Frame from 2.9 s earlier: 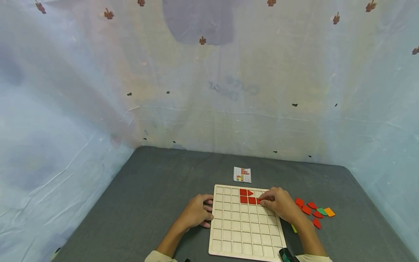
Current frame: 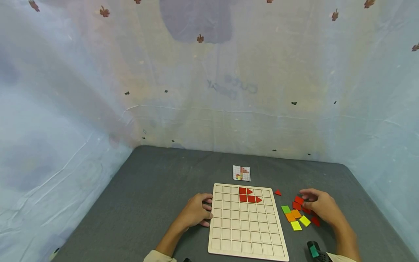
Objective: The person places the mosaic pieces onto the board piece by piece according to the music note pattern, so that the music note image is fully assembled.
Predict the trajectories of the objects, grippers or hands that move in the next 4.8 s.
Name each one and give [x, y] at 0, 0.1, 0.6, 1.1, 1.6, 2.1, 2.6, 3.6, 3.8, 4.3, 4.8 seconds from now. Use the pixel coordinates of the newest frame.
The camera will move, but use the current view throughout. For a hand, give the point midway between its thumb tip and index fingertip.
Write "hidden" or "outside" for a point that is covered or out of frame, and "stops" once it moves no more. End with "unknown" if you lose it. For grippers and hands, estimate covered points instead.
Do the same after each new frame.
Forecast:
red square tile: [299, 200] [299, 200] [299, 198] [298, 197] [291, 195] [275, 194] [260, 197] [247, 204] [246, 205] stops
right hand: [300, 199] [300, 200] [299, 200] [298, 200] [289, 196] [273, 197] [258, 200] [244, 205] stops

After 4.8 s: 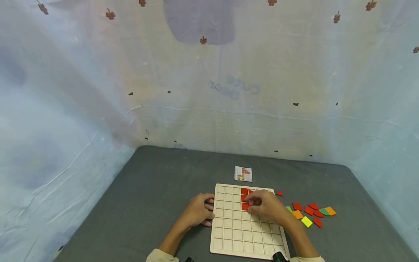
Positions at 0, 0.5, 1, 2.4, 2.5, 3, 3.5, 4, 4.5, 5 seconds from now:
red square tile: [297, 207] [297, 207] hidden [297, 206] [297, 206] [298, 206] [295, 204] [279, 204] [266, 205] [259, 207]
right hand: [244, 207] [252, 200] [268, 197] [297, 208] [296, 208] [297, 209] [293, 207] [277, 207] [264, 207] [257, 208]

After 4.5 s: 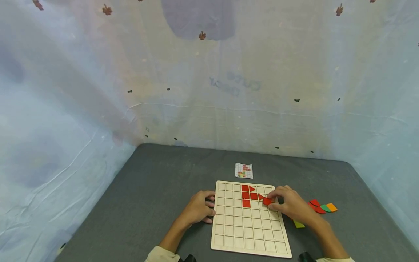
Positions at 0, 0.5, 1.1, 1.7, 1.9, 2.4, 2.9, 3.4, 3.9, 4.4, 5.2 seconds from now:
red square tile: [267, 202] [259, 204] [258, 204] stops
red square tile: [311, 207] [311, 207] [311, 207] [311, 207] [311, 207] [311, 207] [311, 207] [311, 207] [311, 207] [311, 207] [299, 205]
right hand: [265, 204] [257, 205] [256, 206] [253, 206] [253, 206] [268, 204] [286, 205] [299, 207] [305, 207] [309, 209] [298, 207]

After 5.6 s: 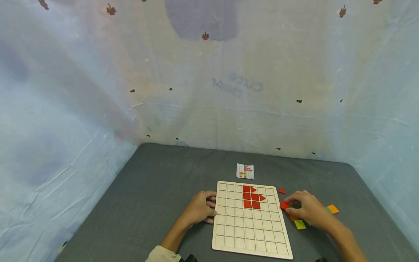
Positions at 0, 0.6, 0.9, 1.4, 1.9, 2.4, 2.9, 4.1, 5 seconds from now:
red square tile: [285, 206] [271, 205] [267, 206] stops
right hand: [282, 209] [268, 208] [264, 209] [263, 208] [263, 206] [265, 205] [272, 198] [279, 194] [279, 195]

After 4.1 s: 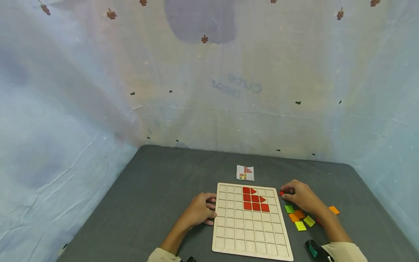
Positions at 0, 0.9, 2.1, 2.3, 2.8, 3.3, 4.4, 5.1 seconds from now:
red triangle tile: [282, 193] [284, 193] [283, 200] [281, 203] [276, 206] [273, 208] stops
right hand: [279, 195] [279, 196] [278, 203] [275, 206] [269, 210] [267, 210] [278, 206] [310, 203]

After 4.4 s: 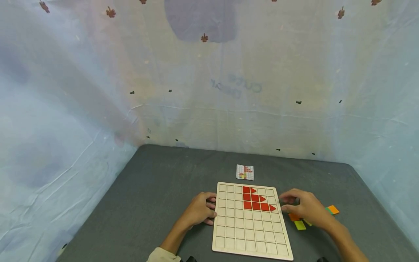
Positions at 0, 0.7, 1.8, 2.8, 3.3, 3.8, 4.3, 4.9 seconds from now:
orange square tile: [334, 210] hidden [338, 214] [336, 212] [315, 204] [291, 202] [274, 205] [261, 208]
right hand: [278, 205] [310, 202] [334, 217] [335, 217] [313, 207] [289, 206] [271, 208] [258, 211]

